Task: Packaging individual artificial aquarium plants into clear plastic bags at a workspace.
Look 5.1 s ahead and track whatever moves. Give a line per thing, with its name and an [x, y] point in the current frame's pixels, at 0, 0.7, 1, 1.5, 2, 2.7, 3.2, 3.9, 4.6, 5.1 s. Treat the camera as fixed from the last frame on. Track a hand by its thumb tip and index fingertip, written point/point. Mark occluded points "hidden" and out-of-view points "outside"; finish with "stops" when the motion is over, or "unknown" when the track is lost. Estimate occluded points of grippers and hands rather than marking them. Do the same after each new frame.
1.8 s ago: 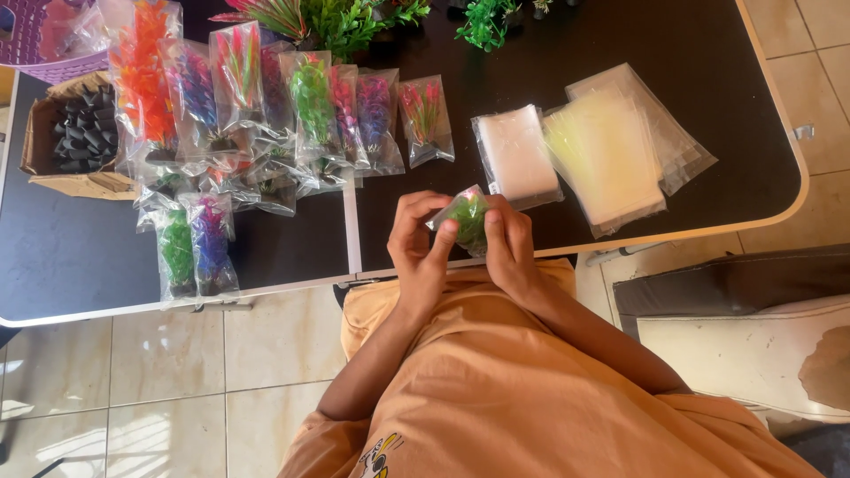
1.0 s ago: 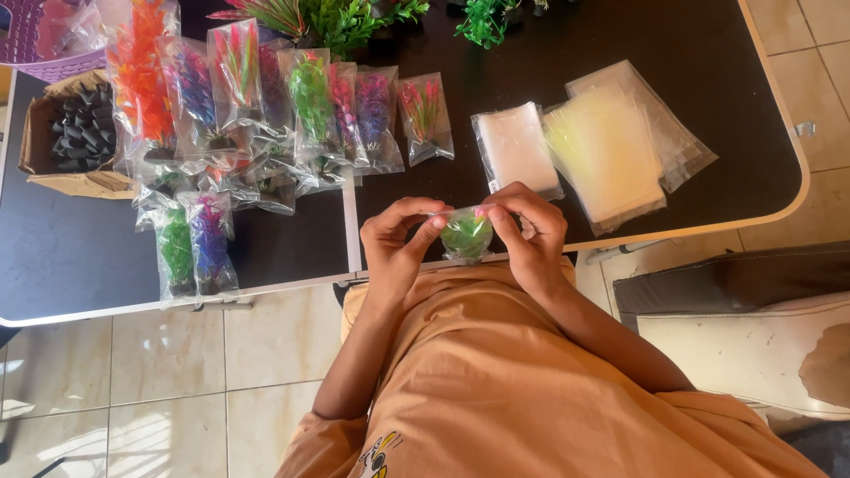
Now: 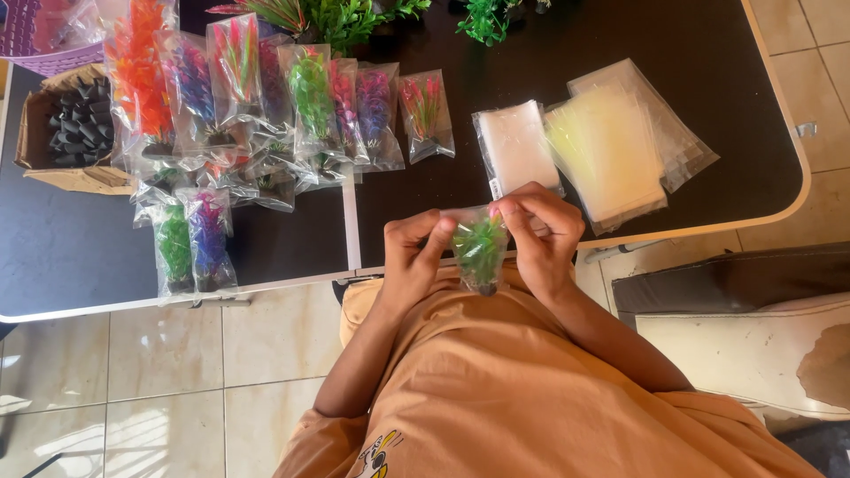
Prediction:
bagged light green plant with pink tip: [478, 247] [470, 228] [460, 220] [419, 104] [407, 105] stops
long clear plastic bag: hidden hidden hidden hidden hidden hidden hidden [613, 153] [655, 154] [502, 189]
left hand: [457, 219]/[473, 223] [482, 232]/[474, 226] [472, 225]/[461, 197] [441, 211]/[425, 165] [425, 198]/[397, 151] [441, 204]/[429, 161] [449, 210]/[450, 178] [455, 212]/[459, 184] [463, 220]/[466, 188] [464, 221]/[488, 212]
right hand: [503, 199]/[489, 213] [501, 181]/[489, 177] [471, 197]/[474, 178] [423, 61]/[425, 62] [402, 67]/[412, 70] [392, 82]/[392, 45] [422, 99]/[415, 51] [615, 175]/[611, 171] [736, 123]/[765, 109] [540, 168]/[547, 149]

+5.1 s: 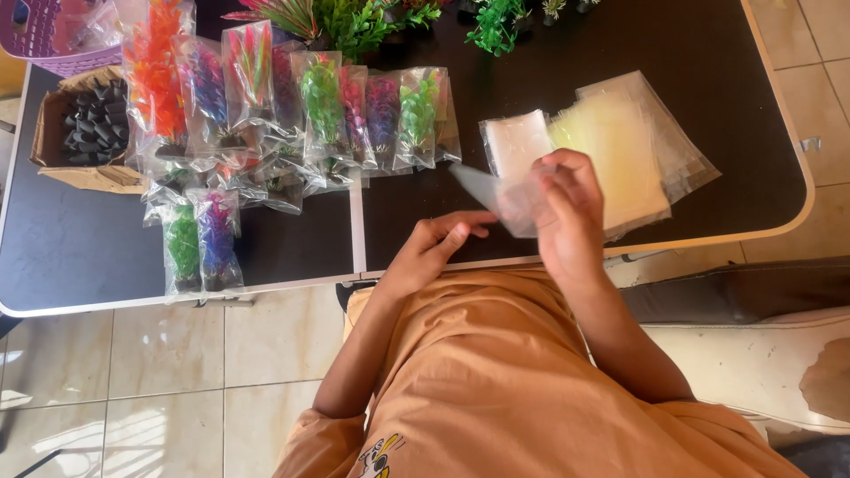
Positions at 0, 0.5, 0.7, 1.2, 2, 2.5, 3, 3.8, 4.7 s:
long clear plastic bag: [507, 197] [438, 192] [433, 220] [286, 248] [389, 212] [384, 222] [393, 215] stops
left hand: [470, 227]/[493, 219] [407, 194]/[429, 167] [396, 195]/[411, 190] [255, 240]/[246, 240] [446, 210]/[457, 202] [448, 209]/[446, 210] [453, 216]/[458, 214] [448, 228]/[467, 197] [455, 220]/[466, 196]
right hand: [546, 176]/[553, 157] [484, 231]/[495, 226] [474, 244]/[475, 237] [471, 254]/[469, 206] [479, 233]/[476, 193] [476, 227]/[470, 204] [474, 223]/[484, 225] [462, 236]/[462, 220] [458, 250]/[460, 223]

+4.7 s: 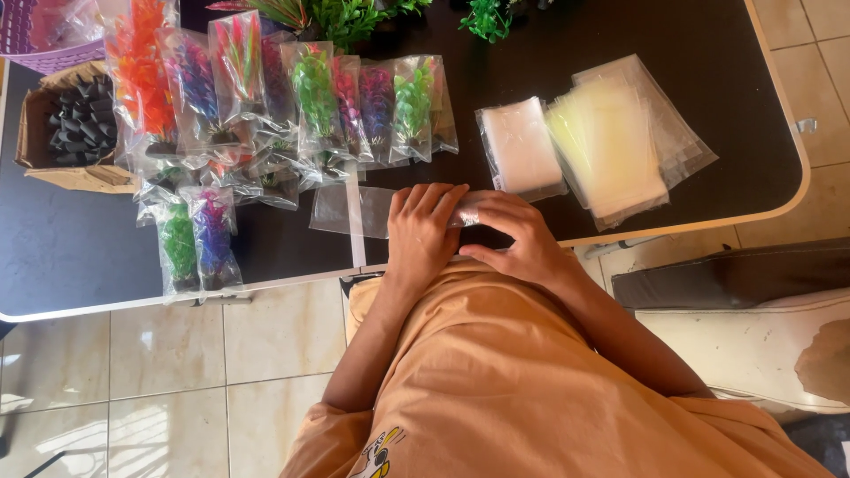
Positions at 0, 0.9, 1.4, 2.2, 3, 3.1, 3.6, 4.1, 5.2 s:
long clear plastic bag: [389, 211] [385, 212] [385, 214] [379, 218] [377, 217] [377, 217] [374, 217] stops
dark green leafy artificial plant: [487, 17] [487, 17] [487, 17] [487, 17] [487, 17] [487, 17] [486, 32] [502, 39] [501, 217]
left hand: [453, 214]/[464, 190] [448, 224]/[469, 200] [454, 227]/[469, 201] [453, 211]/[456, 204] [480, 216]/[456, 201] [481, 217]/[458, 201] [476, 214]/[453, 198] [474, 212]/[447, 198] [456, 221]/[447, 187]
right hand: [458, 245]/[459, 218] [449, 282]/[450, 236] [446, 285]/[446, 240] [450, 253]/[450, 234] [487, 110]/[486, 82] [474, 75]/[473, 2] [505, 43]/[502, 23] [510, 34]/[514, 19] [491, 206]/[494, 200]

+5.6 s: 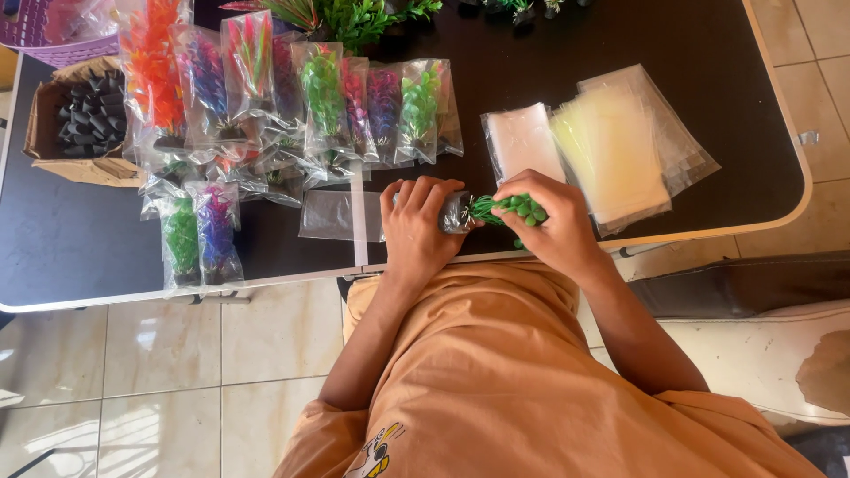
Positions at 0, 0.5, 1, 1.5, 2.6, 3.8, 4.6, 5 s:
dark green leafy artificial plant: [509, 211] [488, 216] [488, 211] [492, 224] [494, 224] [486, 222] [476, 221] [482, 214]
left hand: [475, 225]/[461, 186] [461, 222]/[461, 199] [471, 227]/[465, 196] [463, 220]/[469, 199] [441, 227]/[463, 204] [442, 219]/[460, 206] stops
right hand: [500, 205]/[496, 197] [479, 215]/[473, 198] [484, 216]/[487, 199] [490, 217]/[475, 209] [478, 215]/[481, 205] [473, 227]/[470, 205] [484, 222]/[473, 215] [477, 222]/[475, 218]

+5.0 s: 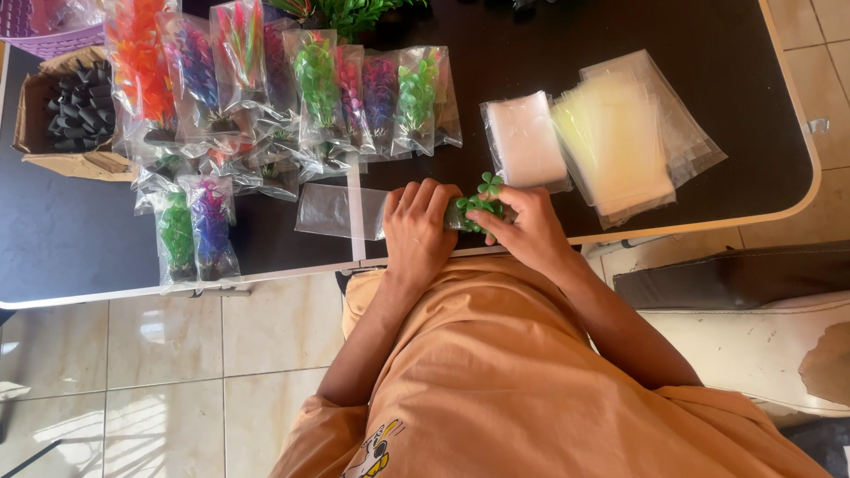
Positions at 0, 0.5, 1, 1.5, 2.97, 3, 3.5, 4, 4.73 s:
left hand: [438, 211]/[456, 199] [435, 221]/[453, 199] [439, 223]/[456, 197] [445, 214]/[457, 198] [452, 222]/[465, 186] [453, 222]/[464, 186] [457, 224]/[469, 188] [464, 226]/[467, 190] [458, 210]/[450, 218]
right hand: [476, 215]/[474, 211] [470, 244]/[442, 195] [472, 222]/[467, 208] [468, 213]/[466, 213] [462, 226]/[468, 191] [459, 232]/[466, 191] [476, 208]/[476, 197] [470, 227]/[475, 199] [481, 215]/[479, 199]

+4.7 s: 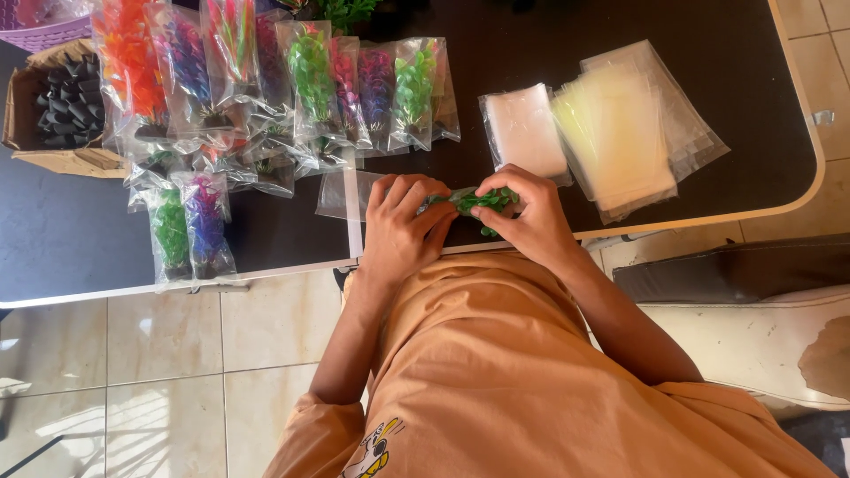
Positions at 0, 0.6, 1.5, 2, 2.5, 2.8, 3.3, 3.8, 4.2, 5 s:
dark green leafy artificial plant: [481, 203] [480, 205] [468, 216] [466, 225] [464, 219] [469, 224] [464, 222] [456, 223] [465, 219] [452, 224]
left hand: [457, 205]/[449, 214] [470, 231]/[464, 194] [456, 219]/[461, 191] [462, 239]/[459, 212] [458, 219]/[457, 201] [447, 215]/[458, 201] [448, 220]/[455, 204] [448, 221]/[455, 204] [448, 225]/[455, 198] [448, 233]/[454, 209]
right hand: [480, 210]/[478, 194] [474, 205]/[479, 195] [473, 210]/[468, 212] [476, 221]/[457, 228] [479, 219]/[457, 212] [474, 221]/[465, 207] [459, 228]/[452, 205] [465, 217]/[454, 214] [465, 241]/[459, 194] [463, 218]/[462, 232]

